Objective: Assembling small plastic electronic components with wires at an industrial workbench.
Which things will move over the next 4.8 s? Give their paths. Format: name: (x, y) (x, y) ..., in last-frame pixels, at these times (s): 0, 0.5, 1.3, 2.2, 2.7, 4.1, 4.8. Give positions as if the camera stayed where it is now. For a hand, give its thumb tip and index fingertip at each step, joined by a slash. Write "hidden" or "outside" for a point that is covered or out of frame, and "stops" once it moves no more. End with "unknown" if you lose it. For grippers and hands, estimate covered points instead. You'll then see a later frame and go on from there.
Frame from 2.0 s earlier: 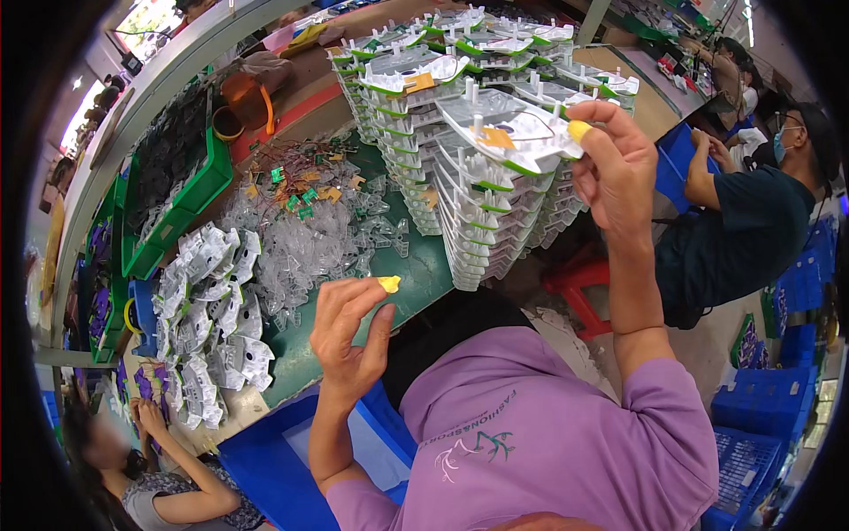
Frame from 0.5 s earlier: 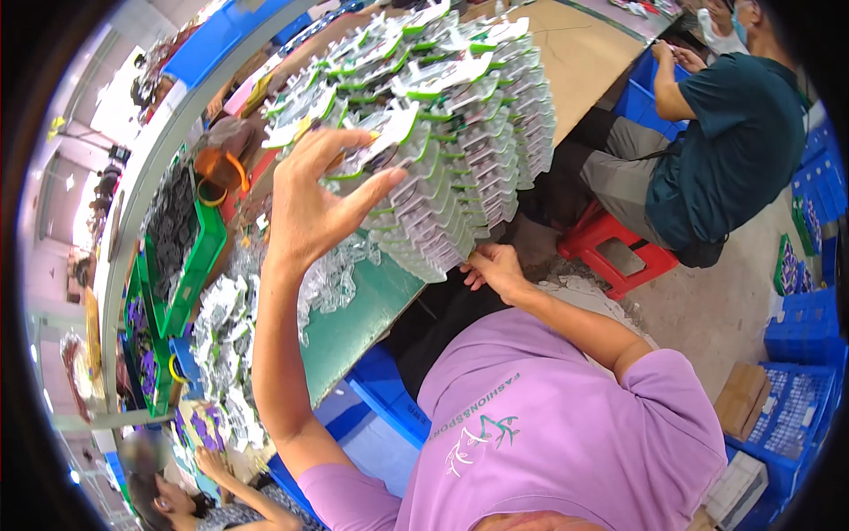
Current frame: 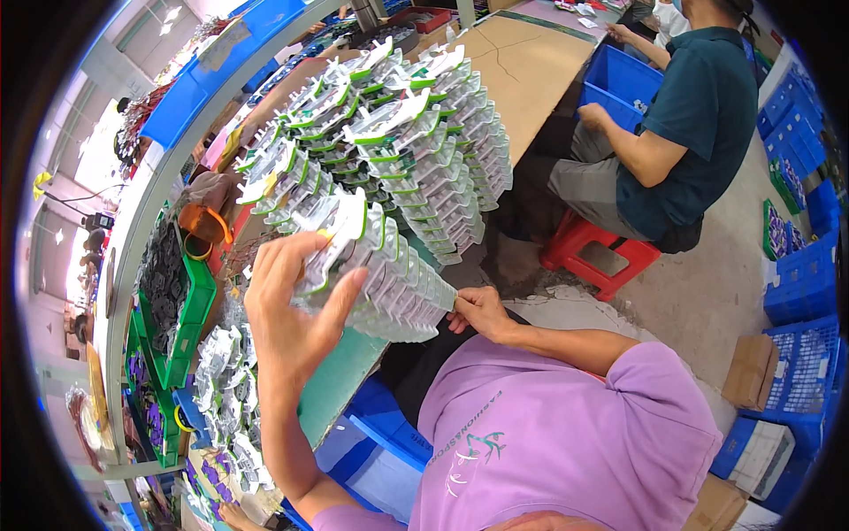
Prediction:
tall stack of white-green housings: (381, 275) (552, 177) (479, 70) (471, 67) (475, 65) (521, 133) (512, 115)
white-green housing with orange board: (325, 239) (540, 110) (471, 14) (462, 9) (465, 8) hidden hidden
left hand: (351, 275)/(320, 244) (578, 178)/(568, 117) (464, 23)/(457, 12) (460, 25)/(452, 16) (469, 15)/outside (543, 67)/(526, 30) (400, 117)/(388, 83)
right hand: (451, 300)/(448, 312) (577, 239)/(564, 250) (508, 115)/(502, 119) (497, 57)/(499, 71) (497, 58)/(493, 67) (540, 150)/(533, 157) (554, 175)/(548, 172)

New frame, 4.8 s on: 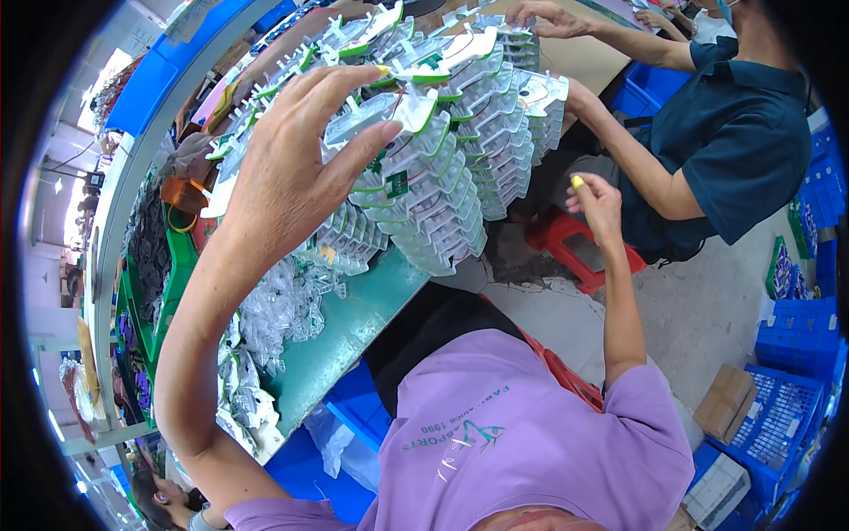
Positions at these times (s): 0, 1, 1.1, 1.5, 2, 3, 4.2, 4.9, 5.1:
short housing stack topped with green board: (409, 159) (404, 156) (404, 157) (422, 182) (603, 40) (494, 46) hidden hidden hidden
short housing stack topped with orange board: (444, 239) (444, 239) (444, 239) (444, 239) (444, 239) (444, 239) (442, 211) (440, 210) (455, 236)
left hand: (390, 129)/(380, 75) (396, 166)/(371, 123) (397, 168)/(371, 123) (430, 241)/(394, 170) (610, 16)/outside (256, 350)/(230, 311) (413, 283)/(384, 231) (437, 264)/(412, 214) (455, 302)/(439, 258)
right hand: (574, 182)/(568, 176) (464, 185)/(465, 194) (464, 184)/(465, 193) (482, 193)/(475, 201) (632, 51)/(617, 63) (520, 60)/(518, 70) (494, 236)/(487, 233) (478, 239)/(473, 245) (497, 256)/(487, 259)

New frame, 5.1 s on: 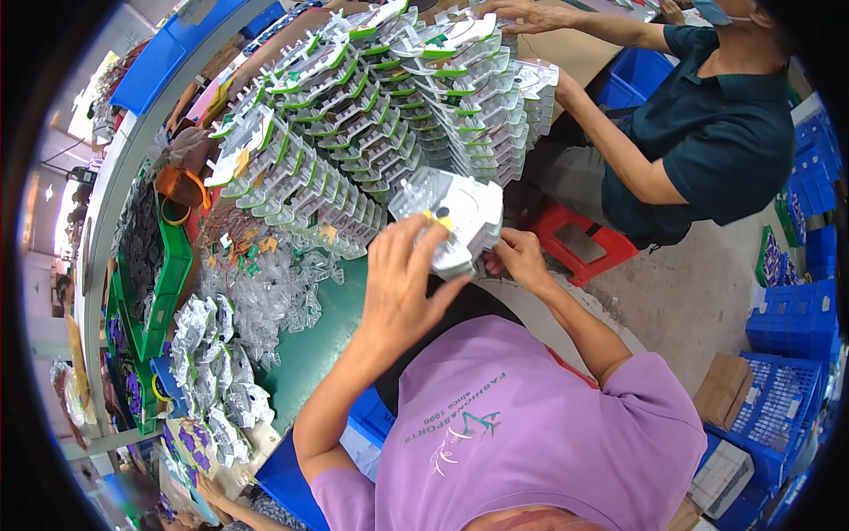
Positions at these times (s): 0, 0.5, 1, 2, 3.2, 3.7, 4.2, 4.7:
short housing stack topped with orange board: (451, 222) (599, 162) (566, 6) (501, 42) hidden hidden hidden hidden
small green circuit board with wires: hidden hidden hidden hidden hidden hidden (228, 249) (242, 312)
left hand: (457, 278)/(442, 230) (600, 239)/(619, 157) (587, 69)/outside (337, 332)/(300, 288) (371, 395)/(351, 386) (338, 413)/(324, 407) (312, 381)/(299, 372) (237, 346)/(236, 328)
right hand: (493, 240)/(483, 244) (609, 210)/(595, 215) (591, 36)/(582, 44) (526, 70)/(523, 74) (265, 301)/(259, 295) (227, 243)/(230, 236) (210, 229)/(211, 228) (244, 308)/(237, 306)

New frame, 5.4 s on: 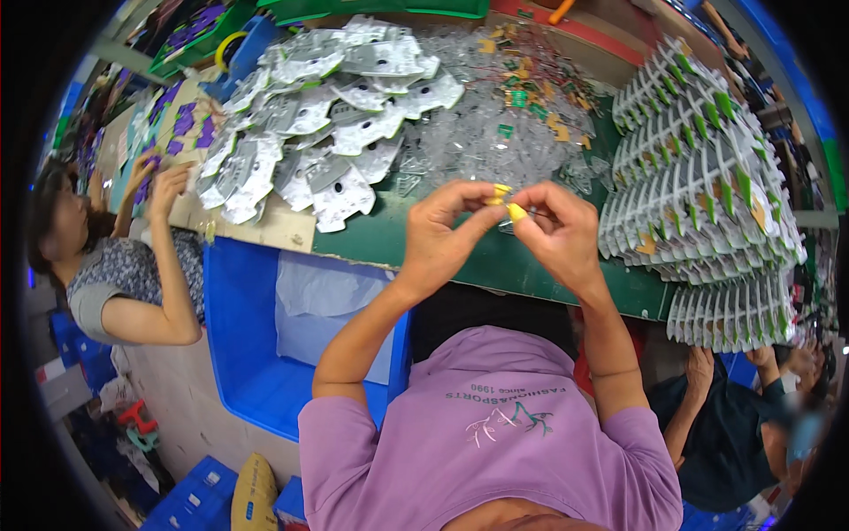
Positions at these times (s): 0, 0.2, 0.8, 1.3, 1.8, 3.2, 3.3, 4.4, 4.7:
small green circuit board with wires: (509, 212) (499, 235) (504, 260) (481, 248) (460, 251) (482, 252) (484, 252) (480, 281) (471, 281)
white-grey plastic housing: (340, 192) (340, 192) (343, 190) (456, 248) (454, 260) (484, 269) stops
clear plastic insert: hidden hidden hidden hidden (455, 181) (478, 235) (479, 235) hidden hidden
left hand: (493, 212)/(490, 192) (490, 243)/(491, 226) (360, 219)/(357, 200) (457, 287)/(457, 263) (440, 192)/(449, 183) (469, 265)/(477, 252) (469, 265)/(477, 251) (473, 259)/(493, 220) (470, 258)/(490, 221)
right hand: (516, 217)/(513, 207) (508, 239)/(503, 228) (511, 268)/(507, 259) (484, 258)/(486, 246) (478, 264)/(469, 252) (503, 263)/(496, 252) (503, 261)/(496, 251) (500, 300)/(492, 285) (518, 296)/(515, 278)

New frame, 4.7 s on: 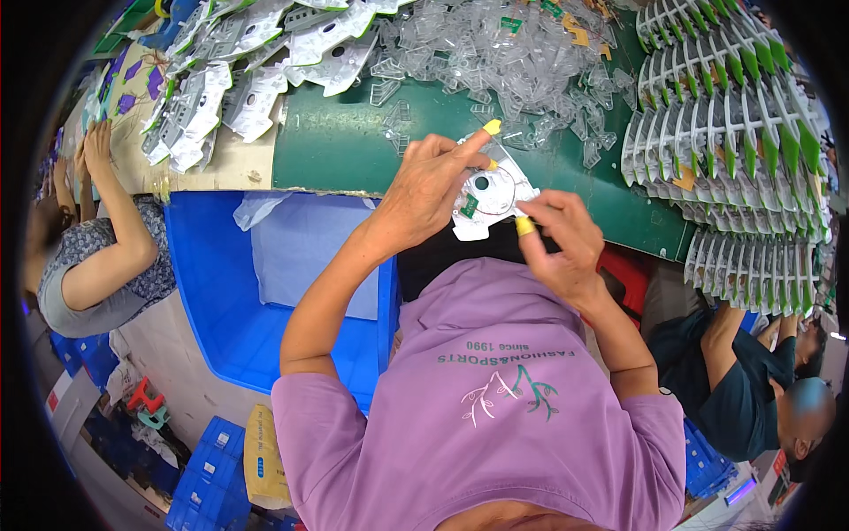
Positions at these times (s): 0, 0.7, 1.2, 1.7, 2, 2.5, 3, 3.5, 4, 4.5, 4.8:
small green circuit board with wires: (470, 206) (629, 246) hidden hidden hidden hidden hidden hidden hidden hidden hidden
white-grey plastic housing: (490, 189) (640, 240) (665, 245) stops
small green circuit board with wires: hidden hidden hidden (524, 0) (560, 40) outside (548, 81) (527, 124) (511, 122) (489, 137) (520, 134)
left hand: (467, 178)/(491, 132) (498, 162)/(512, 146) (500, 169)/(509, 159) (507, 180)/(515, 171) (508, 176)/(516, 166) (502, 177)/(512, 168) (492, 135)/(496, 118) (497, 124)/(501, 105) (497, 131)/(495, 107) (471, 137)/(486, 115) (299, 2)/outside
right hand: (527, 224)/(524, 202) (653, 274)/(661, 267) (633, 247)/(650, 236) outside (560, 53)/(558, 47) outside (553, 66)/(552, 57) (550, 142)/(550, 126) (518, 138)/(517, 125) (491, 144)/(486, 135) (527, 137)/(527, 127)

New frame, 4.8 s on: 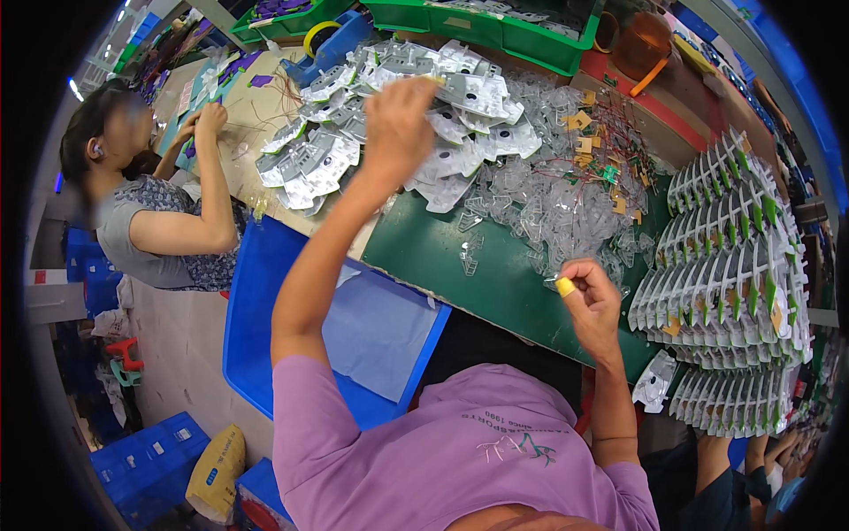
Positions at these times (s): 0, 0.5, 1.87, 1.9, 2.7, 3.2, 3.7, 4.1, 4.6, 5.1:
small green circuit board with wires: (553, 281) (573, 299) (516, 299) (516, 300) (521, 298) (520, 305) (534, 307) (534, 307) (533, 316) (509, 320)
white-grey plastic housing: hidden (473, 215) (509, 311) (509, 312) (514, 319) (513, 320) (514, 316) stops
clear plastic insert: hidden hidden (480, 273) (481, 273) (517, 286) (515, 286) (518, 284) (517, 286) hidden hidden
left hand: (423, 120)/(436, 85) (462, 247)/(473, 242) (453, 298)/(472, 282) (454, 299)/(472, 281) (499, 312)/(514, 298) (499, 310)/(510, 298) (504, 309)/(508, 299) (503, 309)/(507, 300) (508, 307)/(524, 275) (501, 306)/(537, 275)
right hand: (558, 284)/(559, 277) (575, 309)/(577, 301) (532, 316)/(523, 302) (532, 316)/(524, 302) (535, 310)/(532, 303) (532, 308)/(530, 300) (538, 309)/(539, 303) (539, 311)/(541, 307) (537, 323)/(539, 308) (530, 346)/(525, 330)

